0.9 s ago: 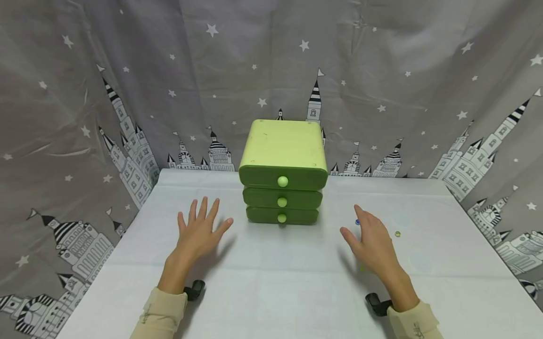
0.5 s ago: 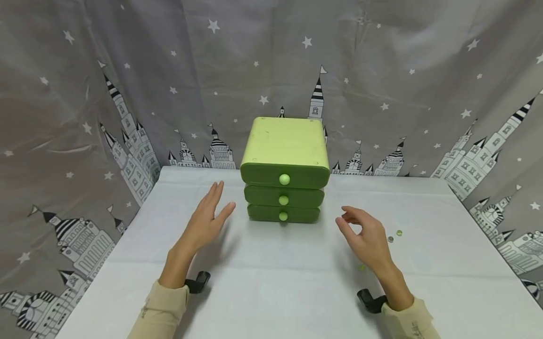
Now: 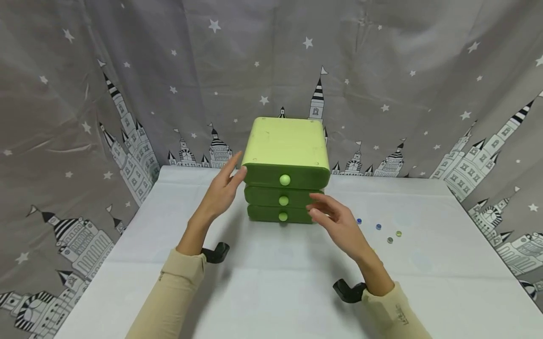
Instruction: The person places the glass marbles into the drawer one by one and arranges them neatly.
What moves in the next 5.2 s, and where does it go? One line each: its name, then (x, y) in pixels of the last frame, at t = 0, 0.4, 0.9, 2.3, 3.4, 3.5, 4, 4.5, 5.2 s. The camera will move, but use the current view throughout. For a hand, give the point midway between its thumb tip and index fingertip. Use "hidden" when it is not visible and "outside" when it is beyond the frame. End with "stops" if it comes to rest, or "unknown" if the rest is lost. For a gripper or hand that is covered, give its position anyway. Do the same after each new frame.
green top drawer with round knob: (284, 176) (284, 176) (284, 177) (283, 181) (281, 201) (280, 202) stops
left hand: (232, 159) (240, 146) (247, 144) stops
right hand: (300, 203) (285, 190) (276, 185) (273, 186) (269, 216) (269, 219) (269, 222) (268, 226) (276, 232)

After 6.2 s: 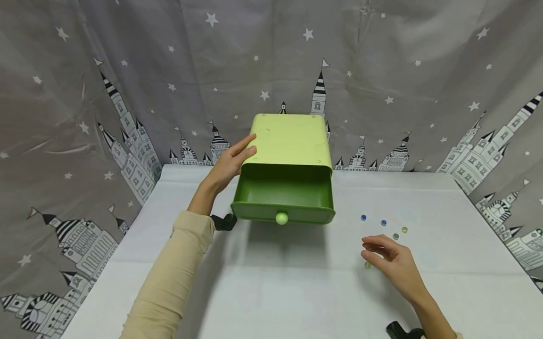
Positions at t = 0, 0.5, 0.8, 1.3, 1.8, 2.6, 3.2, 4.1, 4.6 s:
yellow-green glass marble: (367, 265) (367, 265) (367, 265) (367, 265) (368, 263) (369, 263) (371, 261) (377, 255) (378, 238)
right hand: (352, 246) (361, 251) (360, 254) (361, 259) (354, 264) (357, 263) (359, 262) (364, 255) (366, 241)

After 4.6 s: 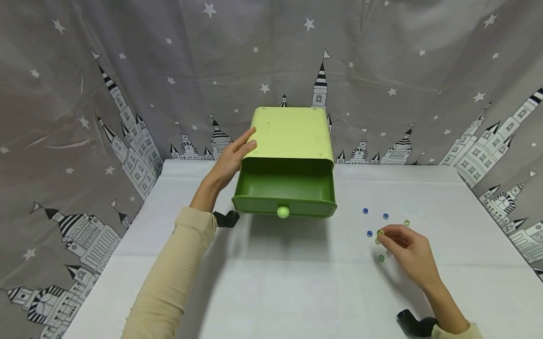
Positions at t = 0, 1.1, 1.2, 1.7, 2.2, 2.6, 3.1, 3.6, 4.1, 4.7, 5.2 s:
yellow-green glass marble: (380, 233) (343, 183) (332, 182) (298, 170) (302, 168) (302, 168) hidden hidden hidden hidden hidden
right hand: (368, 235) (333, 188) (322, 186) (288, 176) (291, 172) (291, 173) (293, 170) (292, 172) (301, 174) (328, 184) (357, 204)

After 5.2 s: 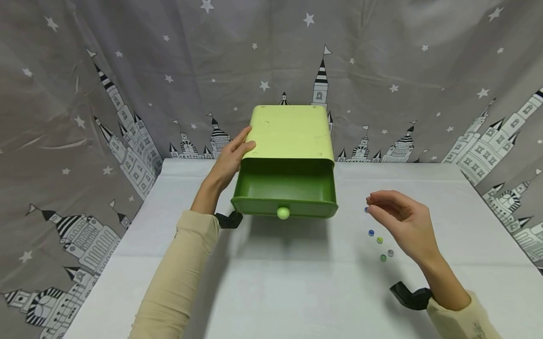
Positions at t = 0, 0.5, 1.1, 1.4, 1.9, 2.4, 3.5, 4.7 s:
dark green glass marble: (383, 258) (383, 258) (383, 258) (383, 258) (383, 258) (384, 256) (386, 252) (391, 241)
right hand: (358, 204) (376, 221) (380, 239) (377, 247) (371, 252) (370, 255) (370, 253) (376, 242)

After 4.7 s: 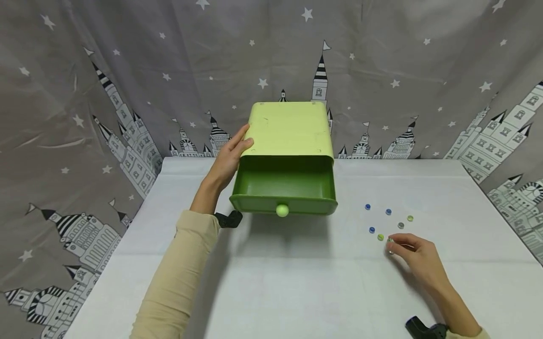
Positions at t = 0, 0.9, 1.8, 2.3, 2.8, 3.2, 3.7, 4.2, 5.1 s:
dark green glass marble: (390, 240) (375, 218) (323, 180) (297, 172) (290, 165) hidden hidden hidden hidden
right hand: (376, 240) (362, 218) (312, 182) (286, 174) (279, 168) (280, 166) (281, 166) (284, 170) (329, 180)

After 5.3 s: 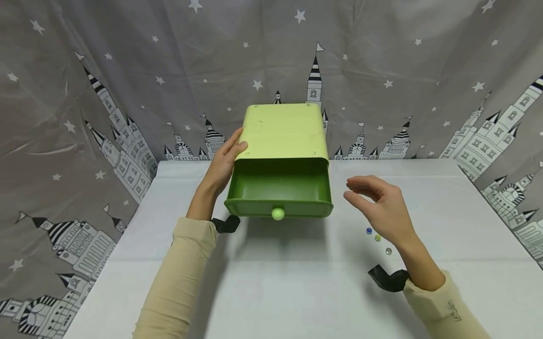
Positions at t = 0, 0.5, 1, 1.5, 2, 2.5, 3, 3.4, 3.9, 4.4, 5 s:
right hand: (336, 188) (357, 202) (371, 212) (371, 226) (366, 235) stops

